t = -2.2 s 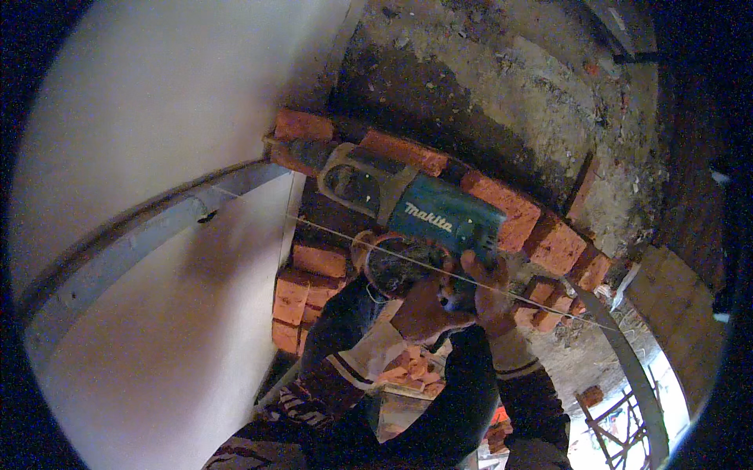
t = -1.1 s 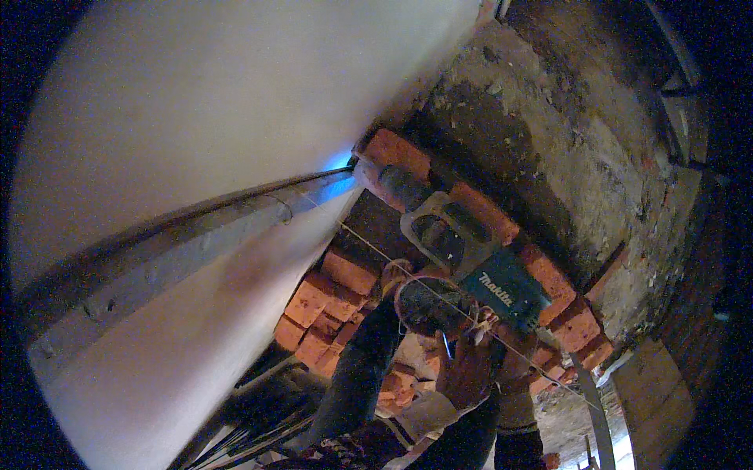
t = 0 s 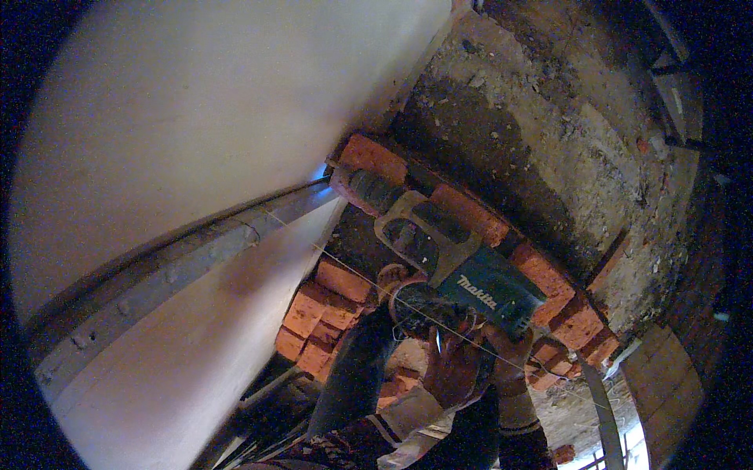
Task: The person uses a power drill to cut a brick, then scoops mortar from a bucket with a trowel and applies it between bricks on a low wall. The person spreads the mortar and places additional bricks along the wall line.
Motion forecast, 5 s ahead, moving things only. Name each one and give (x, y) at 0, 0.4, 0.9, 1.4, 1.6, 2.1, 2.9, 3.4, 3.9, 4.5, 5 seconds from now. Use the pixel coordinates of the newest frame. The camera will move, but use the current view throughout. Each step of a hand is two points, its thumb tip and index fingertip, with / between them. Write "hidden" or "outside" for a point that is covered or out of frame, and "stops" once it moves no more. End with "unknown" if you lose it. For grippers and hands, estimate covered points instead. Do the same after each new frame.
teal Makita power drill: (461, 268) (455, 267) (453, 264) (445, 253) (445, 247) (470, 248) (465, 250) (450, 249) (464, 259) (492, 324) (466, 399)
left hand: (494, 372)/(484, 330) (483, 370)/(476, 331) (481, 368)/(470, 329) (476, 374)/(460, 325) (477, 360)/(460, 317) (491, 346)/(481, 314) (496, 361)/(484, 321) (482, 365)/(465, 321) (413, 244)/(430, 242) (460, 311)/(463, 316) (429, 396)/(429, 379)
right hand: (486, 328)/(499, 312) (481, 326)/(495, 310) (479, 330)/(491, 313) (483, 321)/(492, 304) (484, 322)/(489, 298) (501, 316)/(508, 294) (497, 323)/(511, 306) (488, 324)/(491, 307) (490, 331)/(496, 313) (510, 384)/(518, 363) (483, 450)/(486, 431)

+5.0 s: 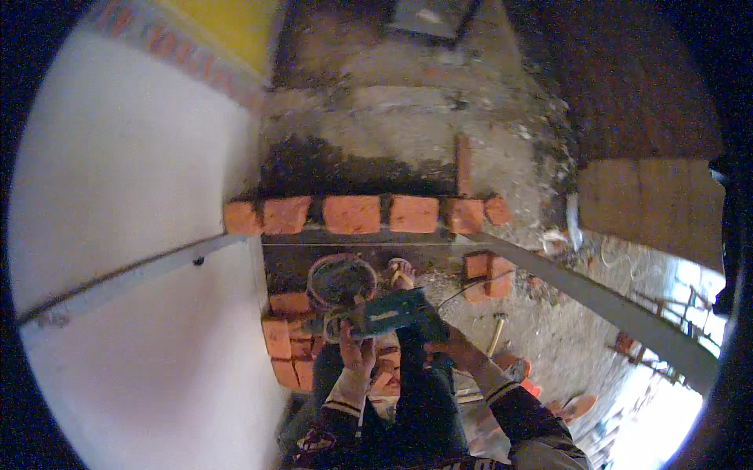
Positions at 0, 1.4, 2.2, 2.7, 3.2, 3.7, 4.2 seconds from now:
teal Makita power drill: (382, 315) (553, 422) (622, 429) (619, 425) (644, 375) (643, 279) (619, 245)
left hand: (357, 327)/(354, 318) (325, 281)/(317, 283) (564, 347)/(560, 358) (668, 306)/(662, 306) (605, 263)/(598, 248) (564, 317)/(549, 318) (557, 338)/(544, 343)
right hand: (425, 347)/(422, 334) (540, 432)/(541, 430) (595, 464)/(594, 464) (595, 443)/(592, 445) (628, 386)/(626, 388) (634, 289)/(633, 289) (611, 264)/(610, 263)

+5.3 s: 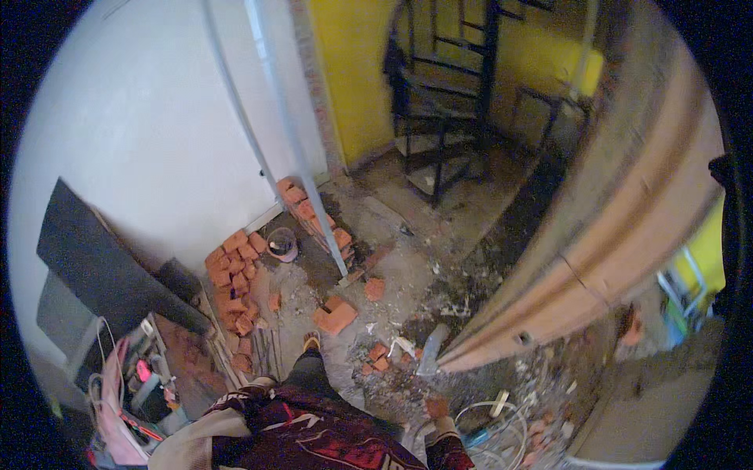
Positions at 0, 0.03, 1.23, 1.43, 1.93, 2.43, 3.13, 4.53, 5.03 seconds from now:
red clay brick: (232, 307) (232, 307) (232, 307) (232, 307) (232, 307) (232, 307) (232, 307) (241, 311) (254, 297)
left hand: (282, 388)/(280, 389) (287, 385)/(285, 386) (245, 385)/(249, 389) (239, 388)/(240, 391) (222, 284)/(223, 288) (236, 330)/(239, 335) (303, 352)/(297, 365) (317, 342)/(311, 360) (303, 334)/(295, 351)
right hand: (423, 402)/(425, 399) (425, 400)/(427, 398) (320, 275)/(325, 274) (296, 271)/(303, 271) (296, 222)/(299, 222) (318, 224)/(325, 220) (289, 216)/(292, 213) (254, 317)/(251, 313) (268, 299)/(266, 291)

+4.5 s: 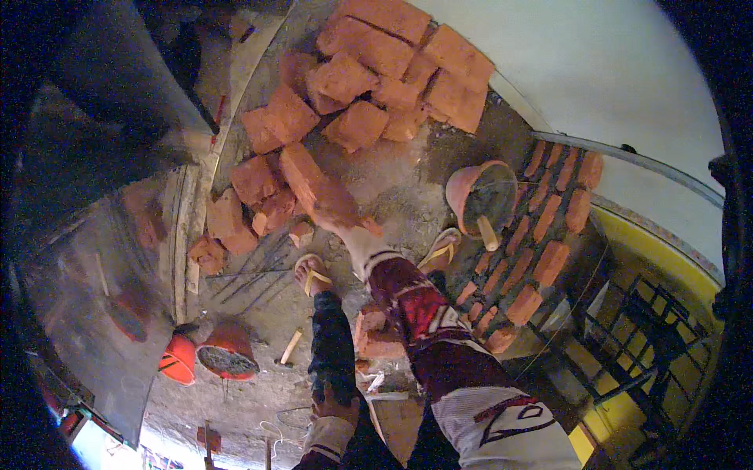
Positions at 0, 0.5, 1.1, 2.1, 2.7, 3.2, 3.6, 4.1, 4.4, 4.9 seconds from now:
red clay brick: (305, 179) (355, 189) stops
thin steel rebar rod: hidden hidden hidden hidden (250, 275) (253, 284) (301, 293) (521, 274) (602, 258) (567, 185)
left hand: (355, 402)/(323, 383) (357, 399)/(322, 378) (346, 390)/(311, 372) (367, 387)/(332, 373) (286, 294)/(285, 296) (290, 283)/(289, 289) (347, 325)/(349, 325) (501, 322)/(492, 303) (480, 379)/(463, 347) (482, 385)/(459, 348)
right hand: (312, 204)/(314, 183) (367, 218)/(380, 195) (451, 253)/(452, 245) (473, 243)/(475, 239) (416, 316)/(420, 298) (410, 318)/(412, 307) (381, 328)/(380, 311) (558, 281)/(552, 279) (600, 246)/(594, 249) (552, 208)/(555, 208)

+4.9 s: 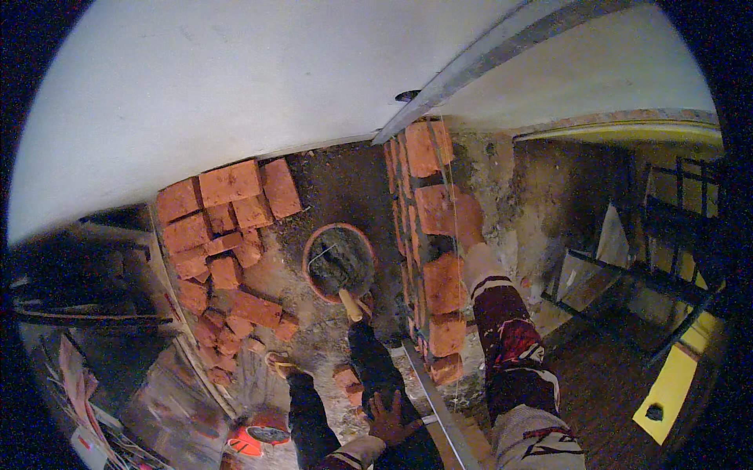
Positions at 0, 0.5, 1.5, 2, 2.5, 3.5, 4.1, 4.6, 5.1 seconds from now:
wooden-handled trowel: (344, 290) (344, 290) (344, 290) (344, 290) (344, 290) (360, 282) (355, 274) (380, 282) (349, 280)
left hand: (424, 423)/(396, 392) (426, 421)/(399, 390) (430, 421)/(402, 390) (432, 421)/(404, 393) (439, 417)/(410, 390) (344, 448)/(319, 437) (340, 446)/(315, 434) (336, 443)/(312, 432) (332, 444)/(309, 435)
right hand: (443, 204)/(451, 198) (446, 206)/(446, 198) (435, 181)/(440, 179) (441, 179)/(449, 176) (472, 207)/(479, 197) (354, 300)/(359, 297) (351, 295)/(354, 296) (376, 301)/(383, 300) (350, 290)/(353, 302)

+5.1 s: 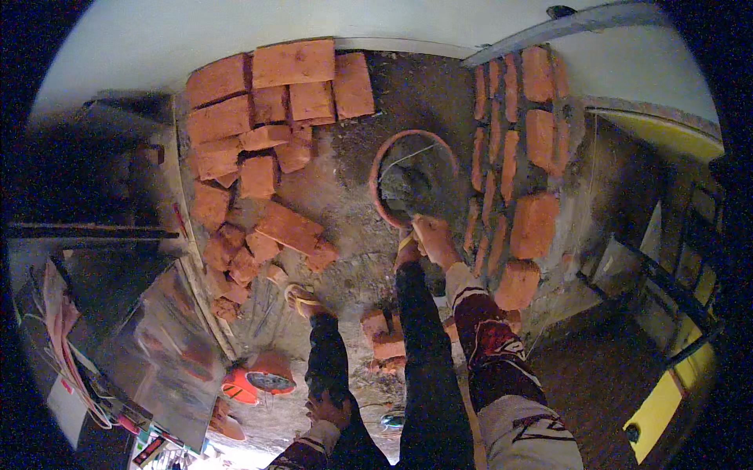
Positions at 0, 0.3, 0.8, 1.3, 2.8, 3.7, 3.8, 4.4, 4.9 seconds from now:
wooden-handled trowel: (409, 207) (424, 216) (548, 215) (532, 241) (409, 208) (451, 281) (464, 297) (506, 278) (497, 274)
left hand: (349, 404)/(322, 389) (341, 395)/(312, 379) (331, 382)/(305, 366) unknown
right hand: (414, 217)/(413, 233) (435, 243)/(429, 252) (547, 237)/(533, 242) (507, 266)/(511, 254) (406, 220)/(410, 219) (439, 290)/(437, 289) (451, 307)/(449, 302) (479, 295)/(484, 294) (465, 282)/(464, 282)

